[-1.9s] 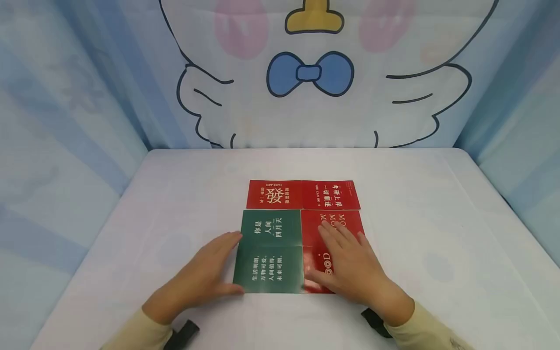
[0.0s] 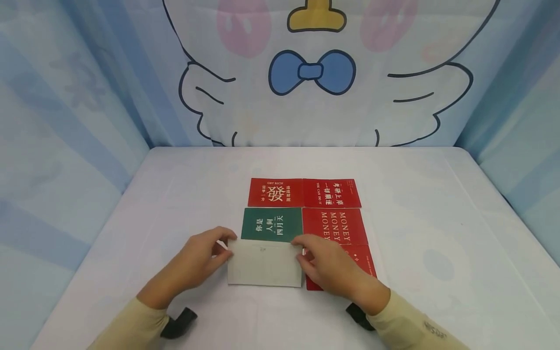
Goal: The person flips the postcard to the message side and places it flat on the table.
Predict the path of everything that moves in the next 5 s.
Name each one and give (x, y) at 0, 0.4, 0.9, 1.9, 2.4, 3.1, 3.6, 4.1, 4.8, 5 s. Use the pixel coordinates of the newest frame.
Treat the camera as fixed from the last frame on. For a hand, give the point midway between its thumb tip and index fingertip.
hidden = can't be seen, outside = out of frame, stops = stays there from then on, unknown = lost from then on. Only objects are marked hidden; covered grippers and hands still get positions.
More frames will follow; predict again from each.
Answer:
green postcard with three lines of large Chinese text: (272, 226) (272, 226) (272, 226) (272, 226) (272, 226) (272, 226) (272, 226) (271, 225) (267, 213) (269, 212)
left hand: (238, 247) (242, 249) (244, 255) (245, 249) (250, 227) (251, 229) (252, 229) (251, 230) (245, 212) (244, 208)
right hand: (294, 253) (294, 254) (294, 258) (295, 255) (296, 229) (294, 230) (294, 231) (292, 230) (294, 214) (296, 207)

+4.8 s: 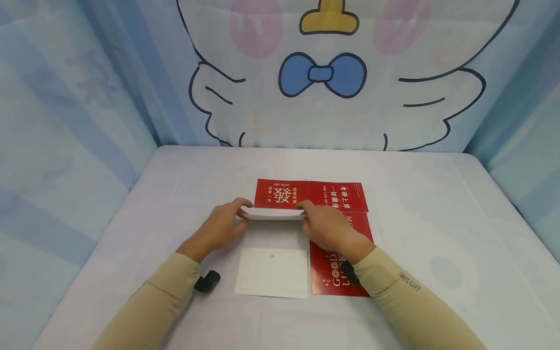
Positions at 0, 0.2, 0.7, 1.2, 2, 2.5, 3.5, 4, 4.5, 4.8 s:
green postcard with three lines of large Chinese text: (274, 214) (276, 214) (275, 209) (276, 212) (276, 222) (276, 225) stops
left hand: (251, 213) (250, 208) (247, 202) (251, 210) (255, 220) (254, 224) (254, 228) (254, 228) (255, 227) (257, 210)
right hand: (301, 216) (302, 210) (304, 204) (300, 210) (299, 222) (299, 224) (301, 228) (301, 229) (300, 230) (306, 211)

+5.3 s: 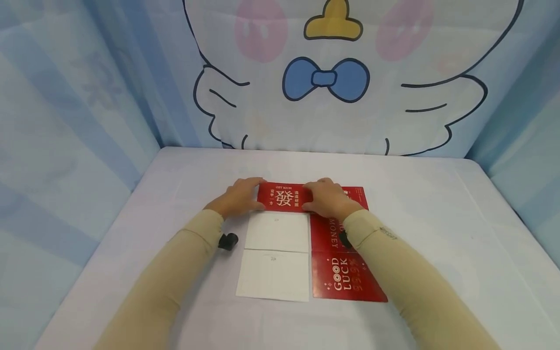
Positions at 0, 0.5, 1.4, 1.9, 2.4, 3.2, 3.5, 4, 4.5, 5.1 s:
red postcard with one large Chinese character: (284, 197) (284, 197) (282, 192) (282, 187) (281, 181) (282, 192) (282, 195) (281, 196) stops
left hand: (267, 195) (268, 198) (267, 192) (261, 179) (257, 172) (264, 186) (265, 188) (265, 191) stops
right hand: (305, 198) (302, 201) (301, 201) (304, 183) (307, 173) (300, 191) (301, 194) stops

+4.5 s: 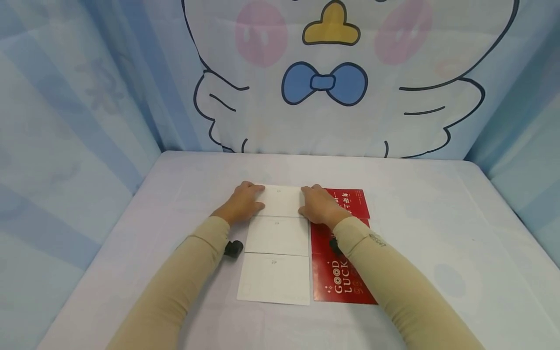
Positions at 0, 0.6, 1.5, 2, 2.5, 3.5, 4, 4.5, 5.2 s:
red postcard with two lines of Chinese text: (348, 201) (348, 201) (348, 201) (340, 203) (341, 203) (345, 193) (346, 189) (344, 193) (340, 200)
left hand: (266, 195) (267, 197) (296, 198) (320, 201) (321, 203) (318, 187) (317, 183) (319, 190) (317, 198)
right hand: (302, 200) (300, 200) (348, 197) (357, 206) (358, 204) (367, 189) (373, 184) (367, 191) (360, 200)

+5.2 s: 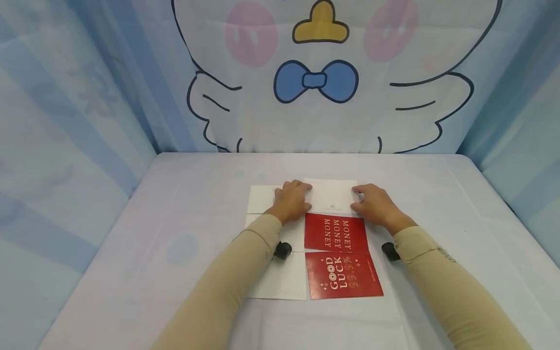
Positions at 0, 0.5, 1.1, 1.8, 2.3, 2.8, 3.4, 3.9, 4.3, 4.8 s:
red MONEY postcard: (335, 233) (335, 233) (335, 233) (335, 233) (335, 233) (335, 233) (337, 233) (341, 227) (343, 214) (342, 217)
left hand: (312, 195) (312, 196) (312, 198) (312, 200) (314, 199) (318, 232) (319, 235) (321, 228) (320, 208) (316, 209)
right hand: (354, 196) (354, 197) (354, 198) (352, 200) (354, 198) (354, 230) (356, 238) (360, 232) (371, 207) (371, 209)

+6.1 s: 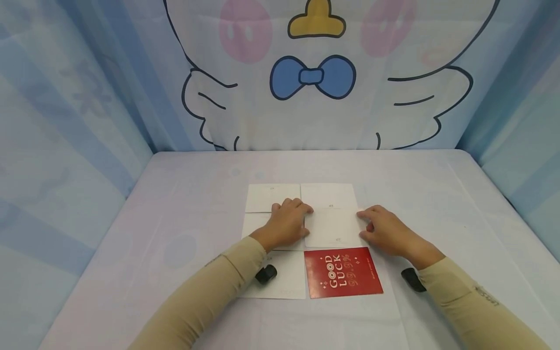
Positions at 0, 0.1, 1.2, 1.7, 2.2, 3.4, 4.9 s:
red GOOD LUCK postcard: (342, 272) (342, 272) (342, 272) (342, 272) (342, 276) (344, 272) (348, 250)
left hand: (312, 221) (312, 221) (312, 225) (315, 244) (322, 282) (322, 273) (317, 241)
right hand: (360, 223) (360, 223) (359, 226) (361, 243) (359, 276) (366, 278) (378, 241)

